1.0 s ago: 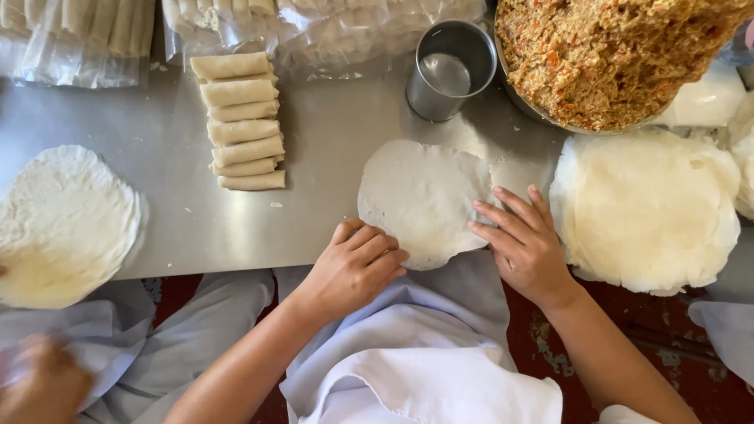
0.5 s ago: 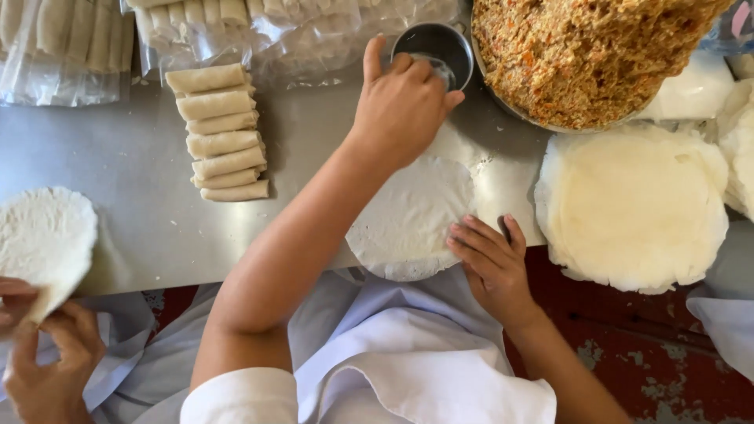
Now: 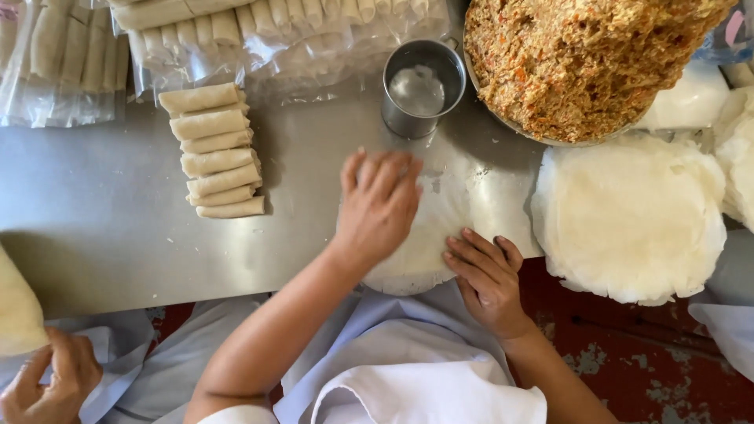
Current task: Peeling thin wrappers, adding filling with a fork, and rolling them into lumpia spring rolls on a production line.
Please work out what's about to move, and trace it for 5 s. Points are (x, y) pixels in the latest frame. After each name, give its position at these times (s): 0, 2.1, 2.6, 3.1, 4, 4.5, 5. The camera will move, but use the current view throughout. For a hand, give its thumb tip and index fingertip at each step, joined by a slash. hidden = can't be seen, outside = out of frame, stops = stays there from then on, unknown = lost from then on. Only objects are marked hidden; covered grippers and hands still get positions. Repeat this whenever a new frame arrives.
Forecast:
thin round lumpia wrapper: (426, 236) (426, 236) (426, 236) (426, 236) (426, 236) (399, 203) (391, 209)
metal fork: hidden hidden (663, 55) (623, 149) (653, 93) (642, 105) (642, 105)
left hand: (423, 190)/(422, 160) (387, 416)/(400, 357) (443, 304)/(448, 232) (386, 275)/(341, 202) (380, 304)/(360, 281) (370, 206)/(366, 198) (381, 252)/(397, 223)

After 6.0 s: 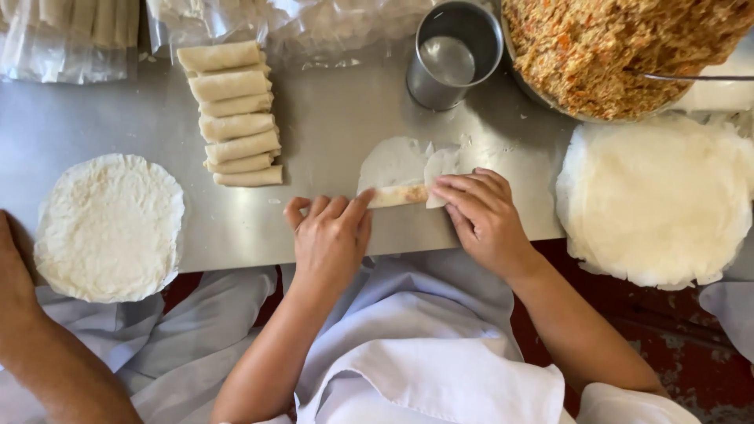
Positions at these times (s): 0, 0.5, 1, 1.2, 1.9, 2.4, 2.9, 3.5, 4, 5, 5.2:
thin round lumpia wrapper: (408, 183) (429, 175) (432, 162) (435, 169) (431, 166) (423, 178) (434, 173) (437, 167) (437, 164) (220, 30) (220, 30)
left hand: (364, 212)/(371, 196) (418, 203)/(423, 188) (428, 176)/(429, 164) (424, 184)/(431, 129) (426, 179)/(425, 118) (477, 78)/(445, 65) (424, 192)/(419, 178) (422, 178)/(414, 164) (418, 163)/(419, 149) unknown
right hand: (445, 201)/(432, 188) (449, 192)/(436, 179) (436, 182)/(437, 174) (435, 181)/(443, 153) (429, 175)/(433, 167) (442, 196)/(427, 187) (426, 187)/(429, 179) (444, 177)/(442, 160) (441, 181)/(437, 147) outside (729, 206)/(748, 207)

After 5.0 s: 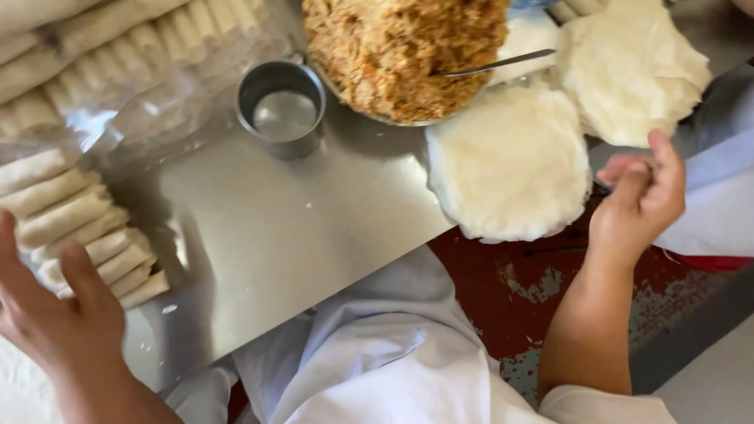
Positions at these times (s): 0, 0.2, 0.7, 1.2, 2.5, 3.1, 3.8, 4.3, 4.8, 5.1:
thin round lumpia wrapper: hidden (517, 166) (531, 157) (417, 270) (329, 239) stops
metal fork: (497, 64) (497, 64) (497, 64) (497, 64) (497, 64) (497, 64) (548, 38) outside (453, 151) (377, 229)
right hand: (624, 159)/(627, 139) (576, 150)/(590, 146) (621, 133)/(621, 137) (418, 272)/(405, 207) (368, 247)/(379, 247) (532, 59)/(520, 16) (598, 64)/(582, 43) outside (500, 145)/(474, 142) (417, 218)/(393, 221)

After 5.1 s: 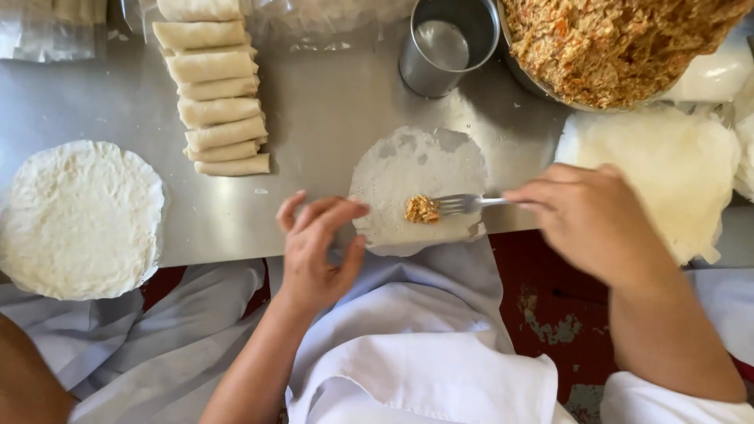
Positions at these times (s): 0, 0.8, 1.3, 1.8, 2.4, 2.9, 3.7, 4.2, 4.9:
thin round lumpia wrapper: (418, 190) (418, 190) (424, 173) (419, 170) (405, 171) (423, 164) (424, 146) (427, 128) (472, 189)
metal fork: (477, 203) (731, 25) stops
left hand: (364, 234)/(364, 212) (392, 224)/(390, 228) (399, 212)/(416, 172) (431, 220)/(451, 184) (368, 198)/(375, 185) (413, 186)/(415, 180) (413, 149)/(409, 134) (413, 134)/(408, 103) (472, 203)/(491, 178)
right hand: (527, 206)/(499, 201) (511, 251)/(504, 183) (443, 214)/(430, 190) (473, 203)/(468, 176) (438, 192)/(428, 185) (446, 180)/(436, 172) (438, 150)/(434, 140) (447, 145)/(440, 112) (478, 187)/(497, 181)

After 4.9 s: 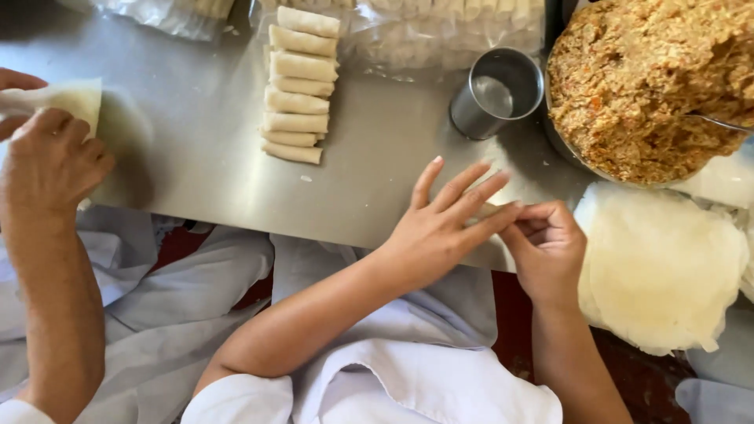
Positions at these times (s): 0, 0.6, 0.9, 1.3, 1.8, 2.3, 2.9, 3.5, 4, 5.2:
thin round lumpia wrapper: (495, 214) (387, 104) (331, 46) stops
thin round lumpia wrapper: hidden hidden hidden (705, 260) (527, 308) (465, 197) (468, 211) stops
metal fork: (723, 122) (723, 122) (723, 122) (723, 122) (723, 122) (723, 122) (723, 122) (723, 122) (732, 200) (639, 226)
left hand: (492, 226)/(515, 206) (322, 66)/(338, 38) (386, 137)/(382, 117) (458, 191)/(469, 175) (493, 273)/(548, 262) (417, 222)/(427, 230) (530, 145)/(531, 130) (480, 226)/(468, 158) (434, 210)/(446, 188) (423, 203)/(440, 187)
right hand: (500, 218)/(518, 217) (470, 236)/(472, 241) outside outside (553, 295)/(548, 262) (526, 248)/(500, 233) (497, 230)/(506, 232) outside outside (677, 252)/(684, 222)

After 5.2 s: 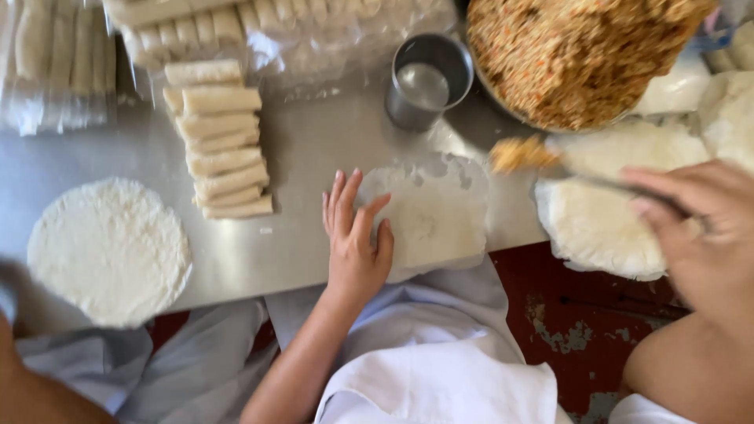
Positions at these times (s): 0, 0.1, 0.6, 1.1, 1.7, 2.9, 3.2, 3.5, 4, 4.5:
thin round lumpia wrapper: (424, 216) (424, 216) (424, 216) (424, 216) (424, 216) (415, 187) (422, 195) (414, 191) (395, 200) (415, 185)
metal fork: (589, 177) (499, 227) (496, 222) (648, 101) (485, 223) (639, 60) stops
left hand: (379, 222)/(389, 201) (370, 221)/(384, 201) (345, 244)/(366, 243) (351, 233)/(376, 229) (376, 259)/(375, 254) (408, 215)/(421, 182) (378, 215)/(371, 182) (430, 237)/(448, 205) (360, 239)/(368, 219) (426, 226)/(444, 210)
right hand: (630, 199)/(628, 169) (543, 243)/(522, 225) (538, 231)/(517, 216) (696, 126)/(685, 102) (537, 222)/(514, 212) (439, 222)/(425, 194) (469, 208)/(461, 204) (478, 221)/(468, 197) (432, 220)/(421, 205) (440, 214)/(433, 195)

